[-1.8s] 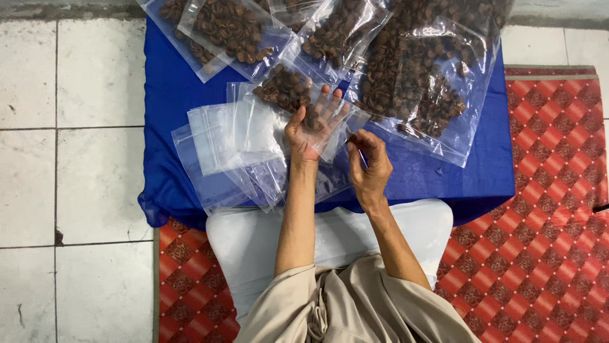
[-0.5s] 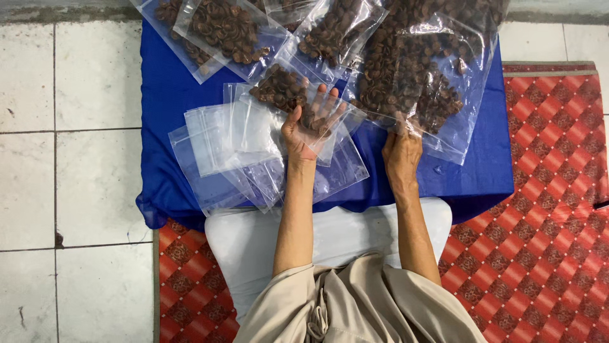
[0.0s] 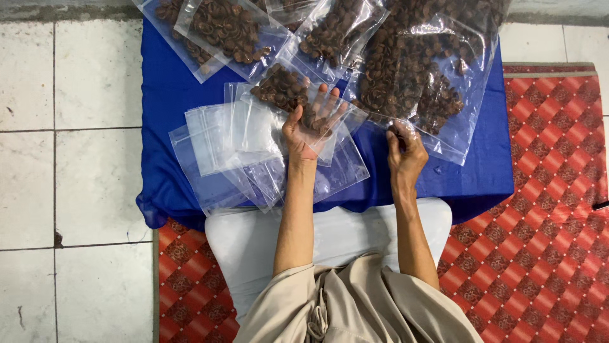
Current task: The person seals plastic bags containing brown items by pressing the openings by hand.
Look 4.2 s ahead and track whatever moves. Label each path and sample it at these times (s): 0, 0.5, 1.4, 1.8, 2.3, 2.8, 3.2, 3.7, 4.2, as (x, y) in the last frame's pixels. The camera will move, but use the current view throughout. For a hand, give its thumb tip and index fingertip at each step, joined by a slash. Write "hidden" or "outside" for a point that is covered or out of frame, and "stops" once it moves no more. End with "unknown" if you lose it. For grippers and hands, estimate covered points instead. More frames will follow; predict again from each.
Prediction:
brown dried piece: (396, 133) (365, 137) (345, 133) (345, 126) (343, 133) hidden hidden hidden hidden
right hand: (390, 134)/(395, 124) (360, 141)/(368, 126) (344, 140)/(347, 131) (349, 131)/(352, 126) (352, 159)/(343, 132) (371, 147)/(362, 129) (388, 130)/(388, 117) (381, 120)/(391, 105) (384, 124)/(396, 113)

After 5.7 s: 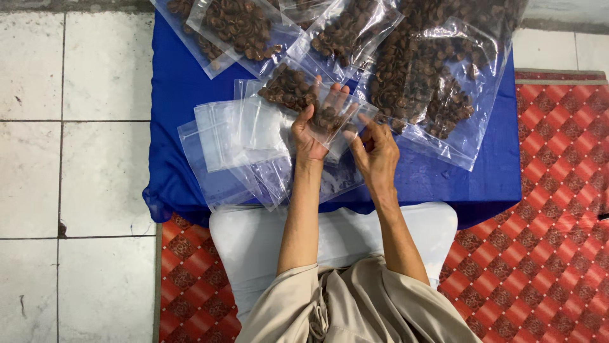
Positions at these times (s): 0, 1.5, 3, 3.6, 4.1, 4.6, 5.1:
right hand: (348, 133)/(360, 117) (361, 146)/(358, 139) (379, 132)/(385, 115) (400, 144)/(409, 127) (396, 141)/(400, 128) (381, 134)/(387, 120) (394, 135)/(395, 130)

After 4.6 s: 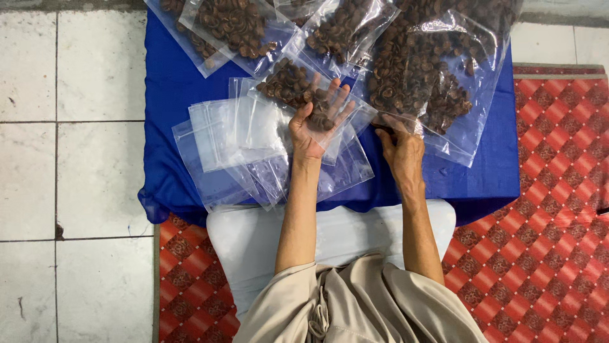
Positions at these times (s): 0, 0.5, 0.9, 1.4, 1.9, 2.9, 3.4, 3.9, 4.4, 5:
pinch of brown dried pieces: hidden (393, 139) (380, 140) (364, 131) (358, 125) hidden hidden hidden hidden hidden
brown dried piece: hidden hidden hidden hidden hidden hidden hidden (383, 138) (362, 128) hidden
right hand: (378, 131)/(384, 117) (391, 132)/(392, 128) (384, 143)/(386, 137) (359, 132)/(369, 123) (365, 127)/(376, 113) (397, 131)/(397, 124) (388, 128)/(396, 110) (381, 144)/(387, 133) (360, 131)/(375, 111) (368, 134)/(372, 113)

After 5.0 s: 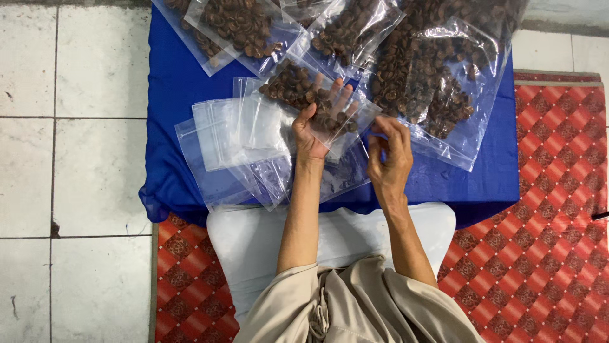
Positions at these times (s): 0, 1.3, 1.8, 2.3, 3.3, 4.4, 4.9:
pinch of brown dried pieces: hidden hidden hidden hidden hidden (369, 133) (353, 129)
right hand: (373, 137)/(378, 116) (395, 134)/(393, 118) (391, 130)/(397, 118) (397, 133)/(412, 115) (384, 129)/(391, 116) (360, 138)/(380, 116) (361, 138)/(383, 114)

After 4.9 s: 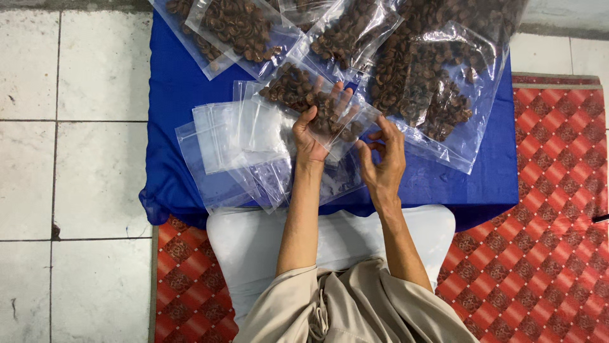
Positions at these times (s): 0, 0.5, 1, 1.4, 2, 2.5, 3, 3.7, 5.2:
small clear zip bag of brown pieces: (315, 102) (317, 103) (317, 102) (317, 102) (321, 96) (319, 89) (318, 93) (322, 91) (333, 81)
left hand: (315, 109)/(320, 79) (318, 109)/(322, 78) (317, 110)/(322, 79) (317, 109)/(322, 79) (319, 110)/(326, 82) (334, 112)/(336, 97) (342, 112)/(338, 99) (358, 117)/(356, 109) (354, 131)/(354, 145)
right hand: (360, 140)/(381, 117) (364, 150)/(355, 120) (362, 147)/(349, 119) (366, 153)/(351, 133) (385, 134)/(378, 119) (356, 120)/(392, 89) (360, 94)/(359, 96) (360, 89)/(361, 90) (376, 108)/(371, 106)

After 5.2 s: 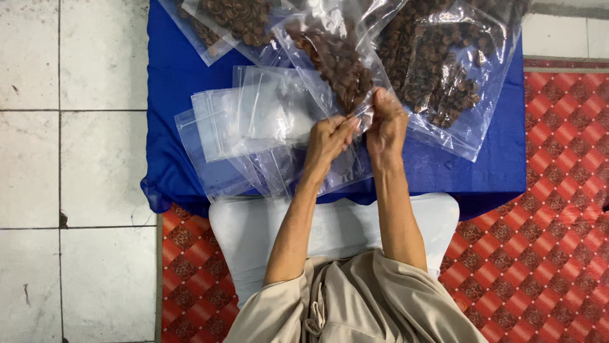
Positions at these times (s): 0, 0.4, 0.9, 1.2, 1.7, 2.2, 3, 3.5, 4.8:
small clear zip bag of brown pieces: (335, 65) (351, 57) (343, 74) (317, 57) (249, 20) (256, 24) (243, 6) outside (299, 7)
empty clear zip bag: (331, 167) (331, 167) (331, 167) (331, 167) (324, 158) (321, 156) (334, 134) stops
left hand: (356, 117)/(357, 132) (345, 118)/(341, 116) (338, 126)/(337, 132) (321, 116)/(319, 103) (276, 39)/(253, 41) (320, 160)/(316, 128) outside/(235, 3) (270, 29)/(269, 22) (301, 46)/(300, 47)
right hand: (380, 93)/(375, 92) (372, 110)/(372, 108) (364, 120)/(364, 118) (374, 127)/(373, 115) (380, 144)/(381, 134) (364, 154)/(374, 131) (387, 140)/(391, 130) outside/(299, 22) (310, 36)/(305, 33)

